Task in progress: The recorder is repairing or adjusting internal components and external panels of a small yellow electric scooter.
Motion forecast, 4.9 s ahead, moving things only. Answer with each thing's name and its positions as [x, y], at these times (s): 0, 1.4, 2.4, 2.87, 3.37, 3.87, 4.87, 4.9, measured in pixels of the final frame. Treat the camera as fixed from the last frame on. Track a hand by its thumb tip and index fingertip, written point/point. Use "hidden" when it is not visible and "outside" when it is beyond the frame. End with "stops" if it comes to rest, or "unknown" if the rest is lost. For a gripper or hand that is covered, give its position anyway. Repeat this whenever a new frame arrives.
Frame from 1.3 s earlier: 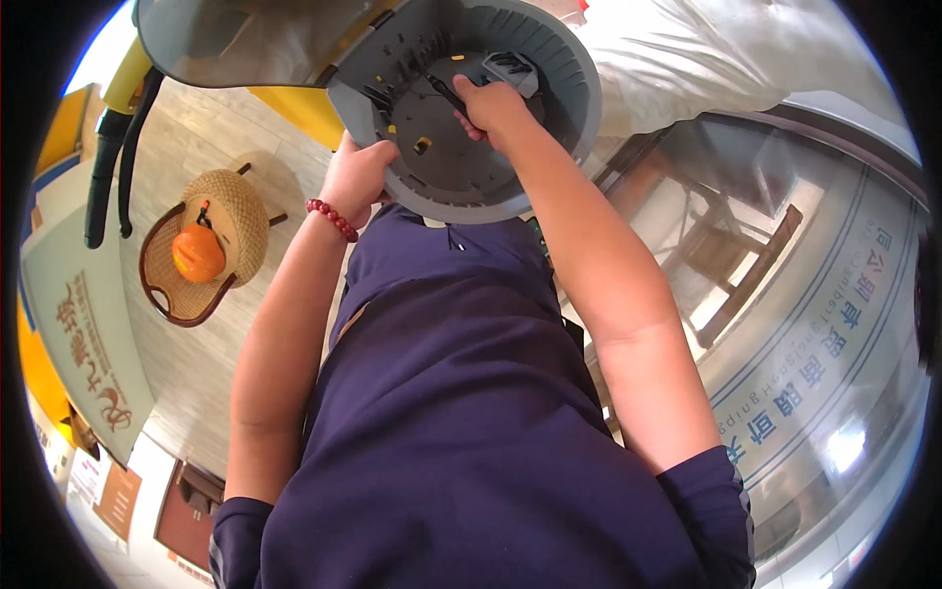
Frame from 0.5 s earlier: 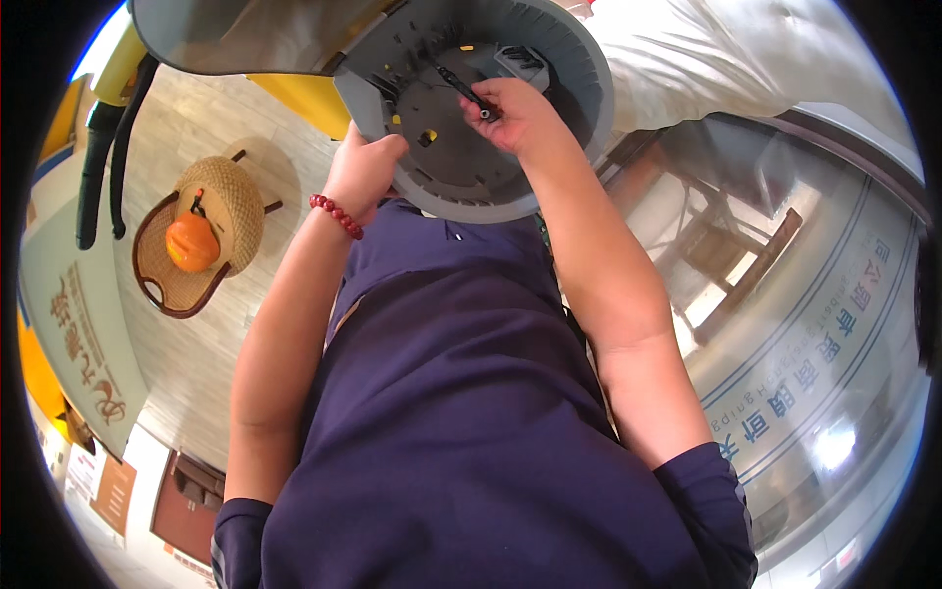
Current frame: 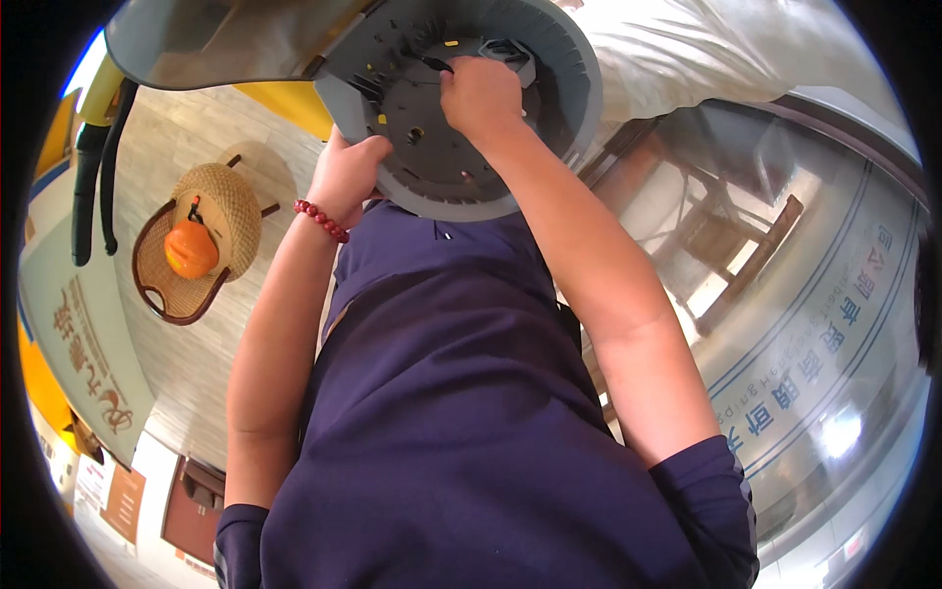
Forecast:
black screwdriver: [442, 66] [436, 69] [446, 66] [438, 69] [446, 86] [448, 74] [444, 70] [443, 67]
right hand: [448, 73]/[455, 81] [448, 94]/[457, 90] [461, 66]/[456, 72] [447, 78]/[448, 87] [443, 80]/[429, 92] [459, 73]/[457, 79] stops

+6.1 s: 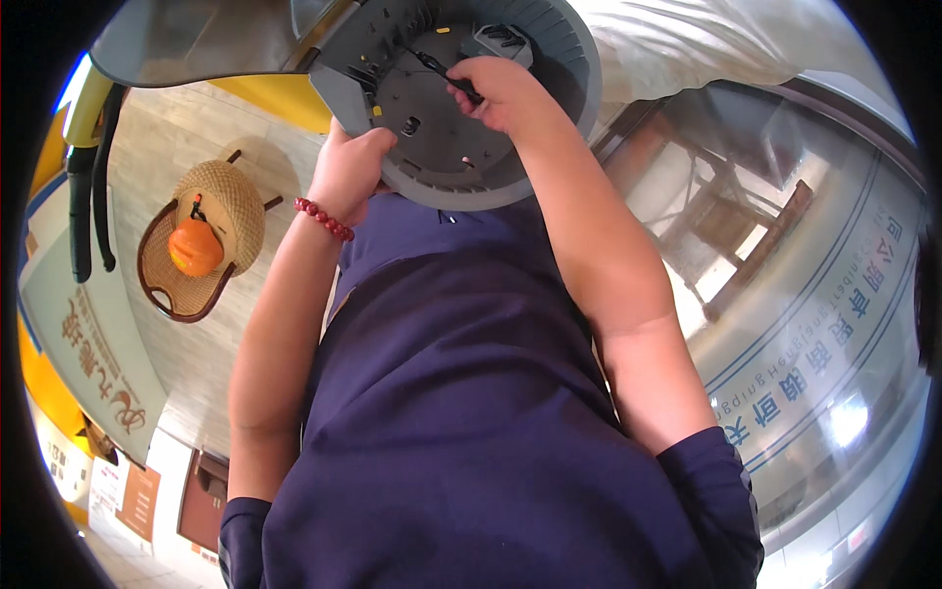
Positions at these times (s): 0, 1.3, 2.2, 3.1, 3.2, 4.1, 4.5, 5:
black screwdriver: [447, 75] [428, 54] [444, 62] [438, 61] [443, 66] [415, 67] [429, 68] [447, 70]
left hand: [393, 134]/[381, 112] [386, 142]/[374, 107] [392, 140]/[377, 109] [389, 135]/[375, 117] [392, 131]/[378, 114] [424, 61]/[431, 66] [409, 45]/[418, 50] [430, 51]/[435, 65]
right hand: [452, 78]/[447, 84] [449, 76]/[452, 75] [464, 71]/[463, 67] [457, 62]/[454, 59] [457, 56]/[449, 60] [417, 72]/[430, 80] [428, 62]/[429, 72] [456, 64]/[454, 90]

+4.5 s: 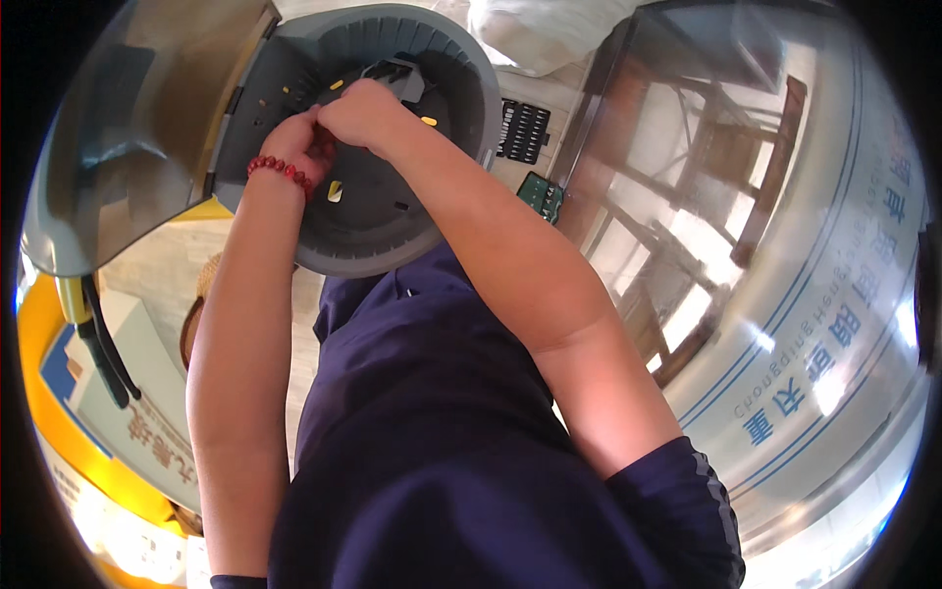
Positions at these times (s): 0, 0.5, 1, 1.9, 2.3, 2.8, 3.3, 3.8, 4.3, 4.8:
black screwdriver: [337, 122] [354, 116] [352, 128] [355, 122] [358, 119] [356, 127] [355, 120] [355, 118] [347, 127] [366, 131]
left hand: [317, 105]/[328, 106] [337, 102]/[349, 113] [326, 108]/[343, 116] [337, 107]/[350, 114] [330, 105]/[344, 109] [326, 103]/[341, 112] [334, 106]/[348, 110] [336, 106]/[349, 109] [336, 109]/[349, 112] [330, 107]/[341, 110]
right hand: [330, 120]/[340, 125] [353, 110]/[361, 135] [355, 133]/[361, 125] [364, 140]/[380, 138] [351, 118]/[357, 138] [354, 125]/[370, 126] [352, 139]/[367, 149] [360, 138]/[371, 136] [347, 126]/[352, 144] [355, 120]/[361, 129]

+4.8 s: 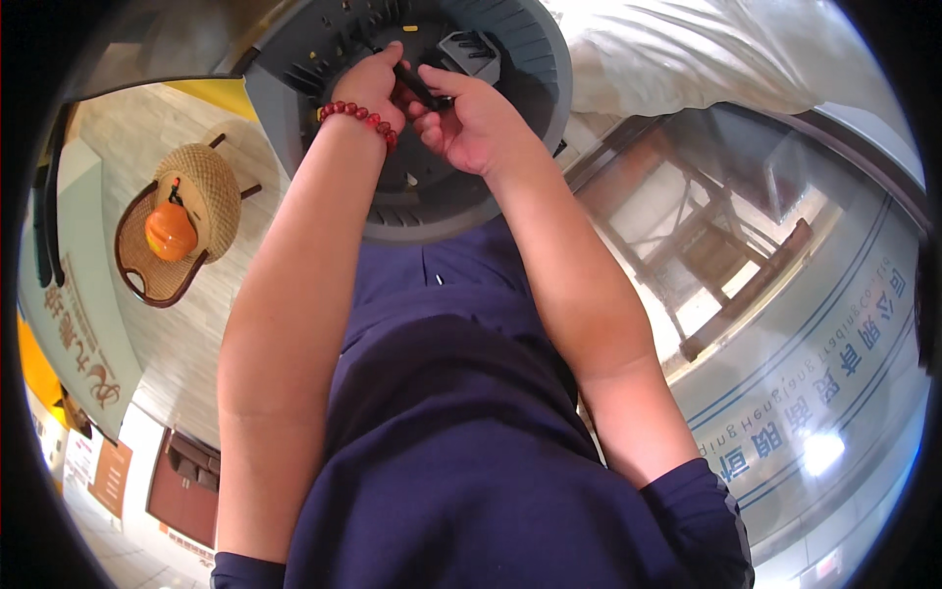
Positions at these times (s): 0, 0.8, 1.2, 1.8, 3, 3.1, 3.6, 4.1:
black screwdriver: [417, 87] [405, 74] [406, 73] [415, 72] [403, 69] [409, 76] stops
right hand: [418, 71]/[416, 82] [416, 73]/[413, 86] [408, 78]/[414, 82] [406, 87]/[422, 81] [415, 86]/[423, 105] [410, 98]/[427, 106] [416, 95]/[413, 101] [410, 73]/[425, 87]

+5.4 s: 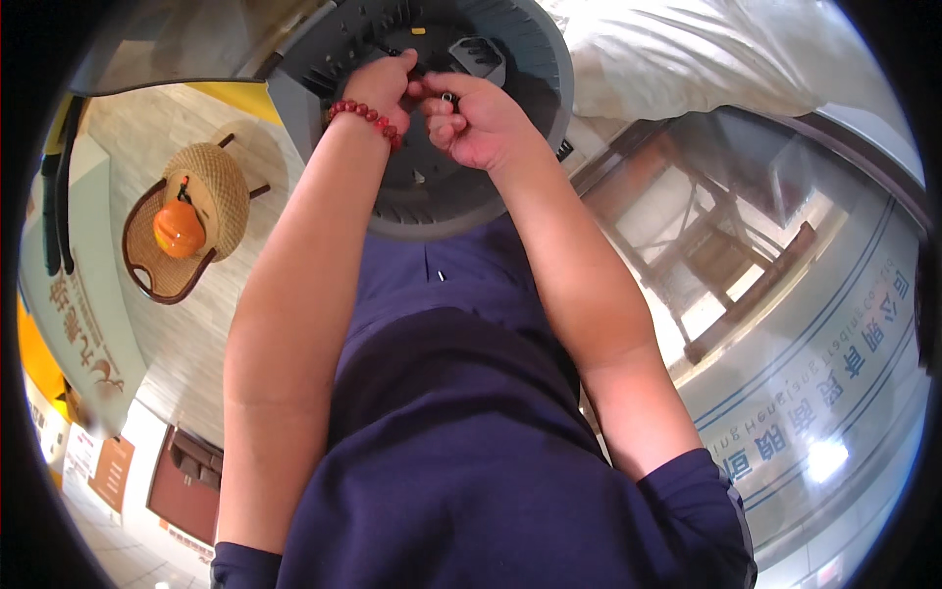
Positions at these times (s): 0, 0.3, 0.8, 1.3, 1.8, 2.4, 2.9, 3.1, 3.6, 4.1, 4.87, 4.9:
gray plastic scooter basket with tinted lid: [422, 97] [422, 97] [422, 97] [410, 124] [412, 125] [415, 124] [418, 124] [419, 123] [422, 123] [409, 130] [501, 290] [489, 294]
black screwdriver: [425, 80] [425, 77] [444, 83] [509, 68] [511, 61] [512, 63] [513, 65] [512, 65] [510, 65] [513, 70] [686, 281] [680, 283]
left hand: [411, 52]/[421, 58] [410, 56]/[418, 67] [354, 33]/[364, 33] [364, 55]/[374, 53] [370, 80]/[371, 75] [365, 69]/[367, 71] [392, 95]/[391, 99] [437, 112]/[429, 105] [438, 112]/[430, 102] [305, 192]/[280, 145] [416, 276]/[465, 186] [409, 280]/[458, 192]
right hand: [435, 85]/[435, 93] [445, 101]/[450, 92] [472, 89]/[470, 77] [522, 83]/[526, 61] [523, 86]/[528, 71] unknown

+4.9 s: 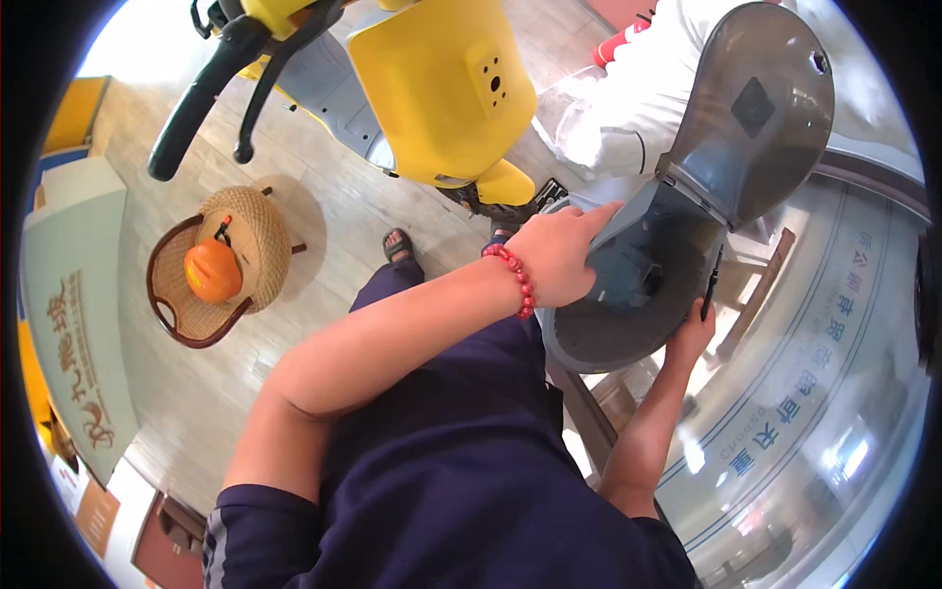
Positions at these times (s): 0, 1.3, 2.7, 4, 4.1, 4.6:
gray plastic scooter basket with tinted lid: [640, 265] [649, 302] [478, 402] [319, 524] [301, 521] [262, 507]
black screwdriver: [711, 286] [717, 313] [596, 436] [327, 553] [302, 551] [256, 528]
left hand: [580, 264]/[613, 203] [621, 327]/[654, 256] [379, 423]/[426, 367] [307, 515]/[343, 522] [296, 516]/[330, 525] [268, 507]/[294, 516]
right hand: [698, 297]/[696, 290] [706, 319]/[704, 312] [576, 444]/[582, 432] [324, 550]/[326, 545] [299, 546]/[301, 542] [253, 524]/[256, 521]

